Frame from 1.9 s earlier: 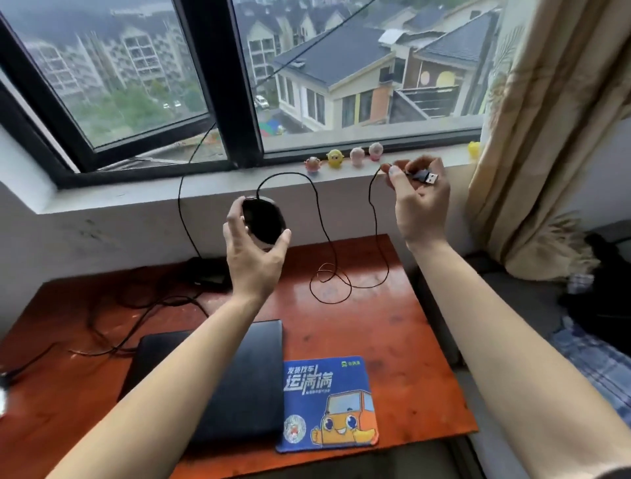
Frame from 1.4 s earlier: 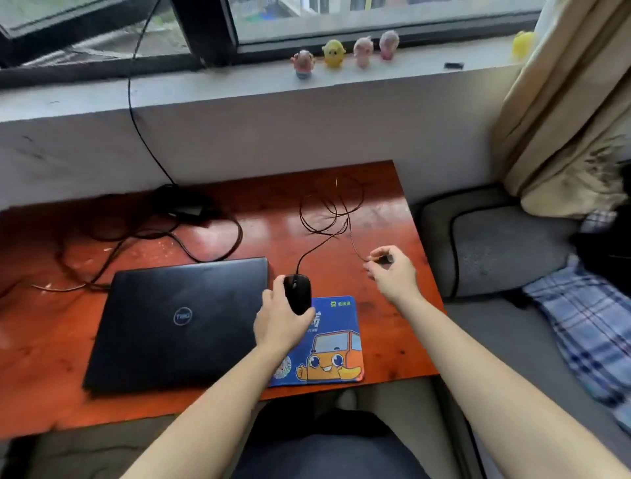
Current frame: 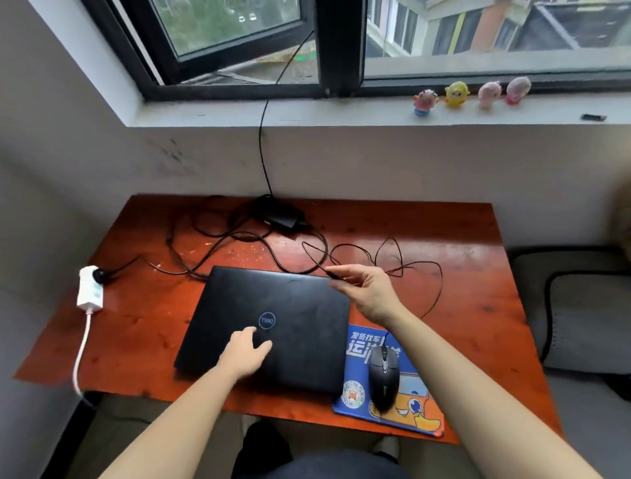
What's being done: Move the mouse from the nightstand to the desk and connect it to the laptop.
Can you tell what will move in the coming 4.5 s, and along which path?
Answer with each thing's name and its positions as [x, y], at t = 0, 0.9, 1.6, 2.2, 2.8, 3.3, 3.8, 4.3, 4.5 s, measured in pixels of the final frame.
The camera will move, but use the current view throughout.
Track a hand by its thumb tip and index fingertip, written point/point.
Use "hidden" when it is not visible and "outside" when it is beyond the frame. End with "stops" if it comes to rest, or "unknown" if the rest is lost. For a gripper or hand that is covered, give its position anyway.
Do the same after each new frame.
left hand: [270, 343]/[252, 329] [171, 304]/[172, 311] [223, 316]/[229, 304] [184, 303]/[186, 297] [179, 315]/[183, 311] [182, 315]/[186, 310] [183, 316]/[189, 310] stops
right hand: [333, 287]/[327, 273] [216, 307]/[213, 302] [235, 325]/[261, 293] [242, 319]/[263, 292] [222, 299]/[233, 281] stops

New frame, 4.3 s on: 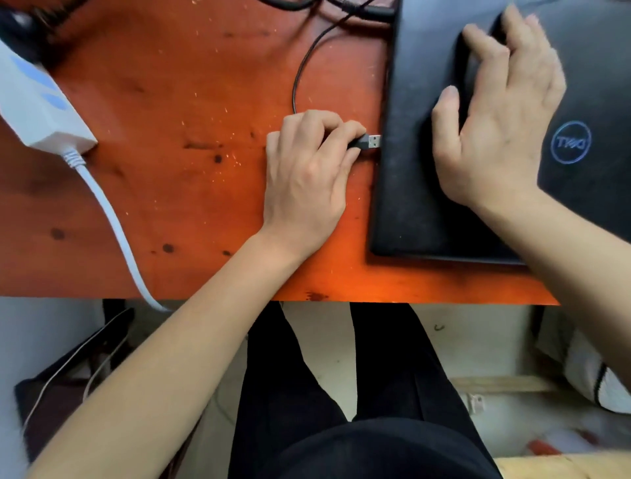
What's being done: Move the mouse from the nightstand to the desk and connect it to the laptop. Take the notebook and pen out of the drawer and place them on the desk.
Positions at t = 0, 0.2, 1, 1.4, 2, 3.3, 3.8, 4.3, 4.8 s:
left hand: [349, 145]/[355, 130] [347, 148]/[354, 138] [346, 140]/[351, 132] [347, 142]/[353, 132] [356, 143]/[362, 129] [235, 80]/outside unknown
right hand: [457, 90]/[483, 31] [457, 90]/[480, 32] [455, 89]/[479, 35] [455, 89]/[479, 35] [457, 88]/[482, 33] [478, 25]/outside unknown

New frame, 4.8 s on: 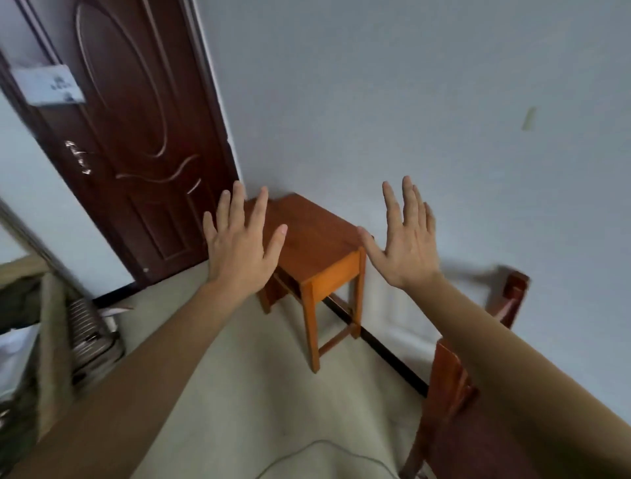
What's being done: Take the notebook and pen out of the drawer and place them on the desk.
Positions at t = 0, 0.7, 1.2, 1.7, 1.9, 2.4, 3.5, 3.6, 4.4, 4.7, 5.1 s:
wooden drawer: hidden hidden hidden hidden hidden [222, 220] [222, 220] [222, 220] [222, 223] [219, 228] [219, 239]
left hand: [280, 228]/[260, 193] [140, 209]/[116, 192] [111, 165]/[94, 153] [155, 132]/[145, 120] [164, 127]/[155, 117] [201, 142]/[203, 134] [220, 218]/[215, 219] [222, 217]/[216, 220] [225, 216]/[224, 219] [214, 225]/[210, 227] [209, 238]/[208, 236]
right hand: [361, 225]/[387, 186] [196, 201]/[202, 172] [158, 173]/[165, 149] [184, 136]/[191, 119] [191, 130]/[197, 115] [223, 147]/[234, 135] [227, 233]/[238, 242] [231, 233]/[241, 247] [237, 229]/[247, 246] [230, 238]/[236, 255] [224, 260]/[227, 263]

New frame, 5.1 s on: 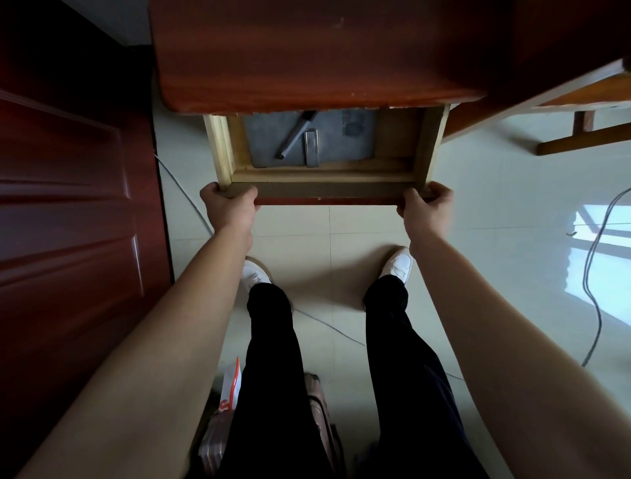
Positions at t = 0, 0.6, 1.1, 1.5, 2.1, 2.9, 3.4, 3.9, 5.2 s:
gray ring-bound notebook: [311, 133] [311, 133] [313, 139] [317, 142] [339, 152] [382, 71] [367, 5] [359, 17] [359, 17]
black and silver pen: [295, 135] [295, 135] [295, 135] [290, 124] [279, 156] [161, 38] [193, 77] [182, 200] [169, 75]
wooden drawer: [323, 166] [319, 169] [319, 169] [319, 169] [319, 169] [319, 169] [319, 169] [324, 161] [304, 123]
left hand: [254, 190]/[227, 185] [262, 178]/[234, 153] [288, 143]/[246, 111] [281, 143]/[266, 126] [263, 169]/[265, 163] [175, 117]/[184, 113] [215, 139]/[218, 156] [228, 189]/[246, 200] [235, 111]/[251, 113]
right hand: [408, 193]/[423, 189] [348, 147]/[382, 131] [353, 124]/[368, 140] [357, 122]/[376, 133] [406, 136]/[384, 172] [486, 73]/[443, 118] [407, 44]/[461, 18] [379, 183]/[414, 195] [353, 59]/[338, 92]

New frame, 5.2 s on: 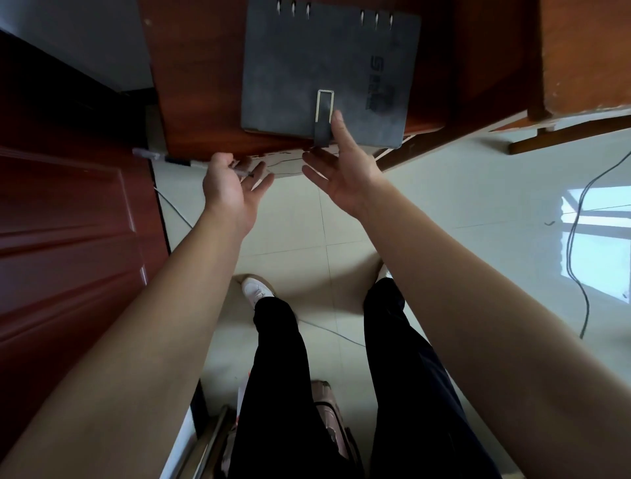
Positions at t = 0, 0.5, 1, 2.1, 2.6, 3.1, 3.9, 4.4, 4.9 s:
gray ring-bound notebook: [329, 73] [331, 76] [356, 86] outside outside outside outside outside hidden
black and silver pen: [192, 163] [175, 137] [149, 127] hidden hidden hidden hidden hidden hidden
left hand: [234, 159]/[247, 159] [205, 161]/[216, 167] [191, 161]/[197, 159] outside unknown
right hand: [328, 113]/[319, 137] [347, 139]/[342, 148] [353, 136]/[374, 138] unknown

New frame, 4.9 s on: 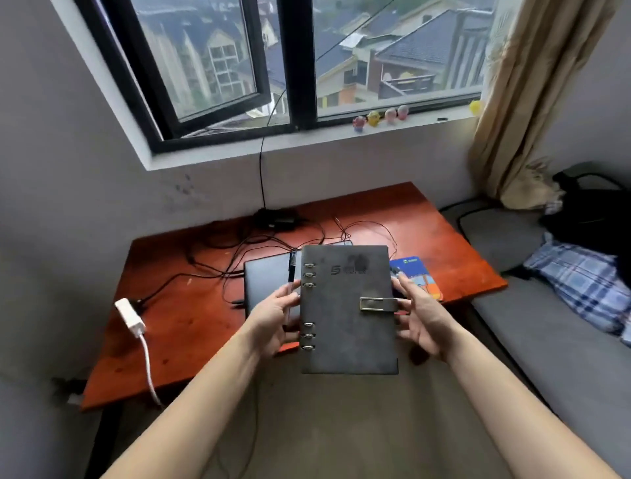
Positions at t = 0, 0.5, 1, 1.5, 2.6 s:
gray ring-bound notebook: [348, 309] [409, 220] [433, 209] [428, 214] [422, 226]
black and silver pen: [292, 277] [370, 201] [399, 201] [398, 212] [394, 231]
left hand: [300, 294]/[312, 282] [378, 213]/[385, 206] [407, 211]/[413, 204] [407, 220]/[411, 213] [389, 233]/[384, 229]
right hand: [397, 276]/[378, 281] [437, 198]/[426, 207] [448, 189]/[440, 199] [434, 192]/[427, 204] [426, 219]/[435, 220]

